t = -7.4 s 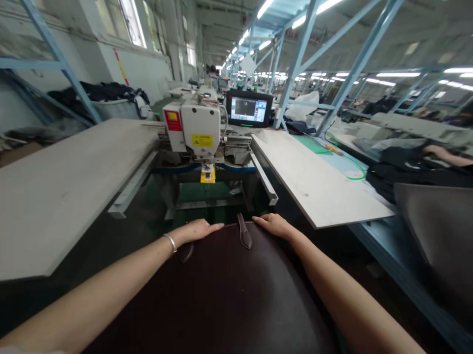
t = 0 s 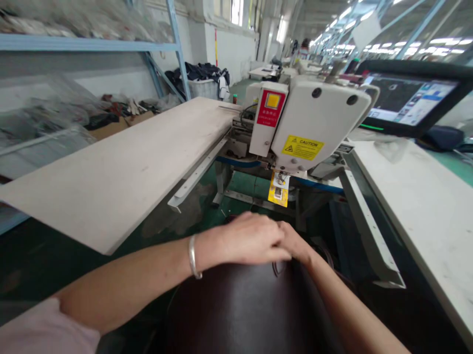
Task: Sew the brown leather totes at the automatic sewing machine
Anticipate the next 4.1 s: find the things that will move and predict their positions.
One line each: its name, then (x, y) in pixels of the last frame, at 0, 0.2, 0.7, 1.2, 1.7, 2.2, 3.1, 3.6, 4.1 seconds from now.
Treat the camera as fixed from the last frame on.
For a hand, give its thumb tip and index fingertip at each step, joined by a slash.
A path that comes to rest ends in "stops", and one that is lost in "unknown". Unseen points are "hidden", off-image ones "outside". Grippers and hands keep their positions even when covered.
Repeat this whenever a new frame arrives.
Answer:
dark brown leather tote: (244, 307) (248, 284) (279, 253) (278, 235) (280, 228) stops
left hand: (295, 258)/(286, 255) (271, 229)/(256, 229) (267, 196)/(256, 194) unknown
right hand: (258, 231)/(265, 241) (273, 231)/(280, 239) (300, 206)/(319, 220) (302, 184)/(309, 196) stops

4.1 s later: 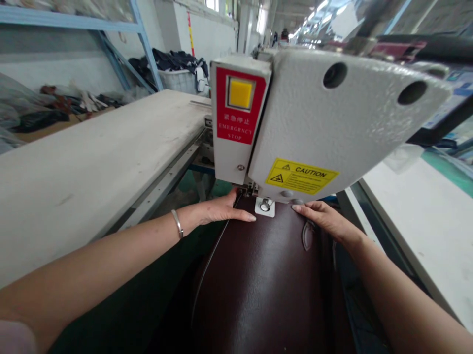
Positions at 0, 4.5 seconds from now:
dark brown leather tote: (265, 280) (228, 270)
left hand: (257, 221)/(252, 189) (238, 187)/(236, 185)
right hand: (296, 207)/(304, 217) (281, 215)/(284, 208)

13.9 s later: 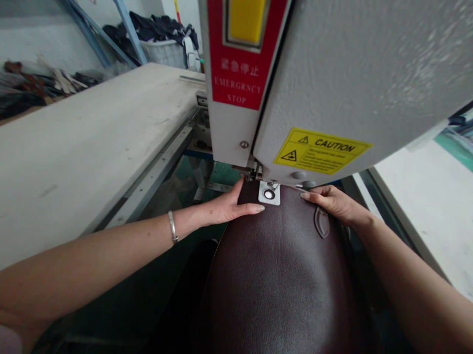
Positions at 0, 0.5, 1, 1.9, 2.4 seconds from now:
dark brown leather tote: (279, 275) (279, 277) (282, 279) (280, 283) (281, 285)
right hand: (300, 195)/(319, 206) (300, 195)/(312, 207) (302, 196)/(312, 206) (301, 198)/(309, 204) (297, 192)/(303, 192)

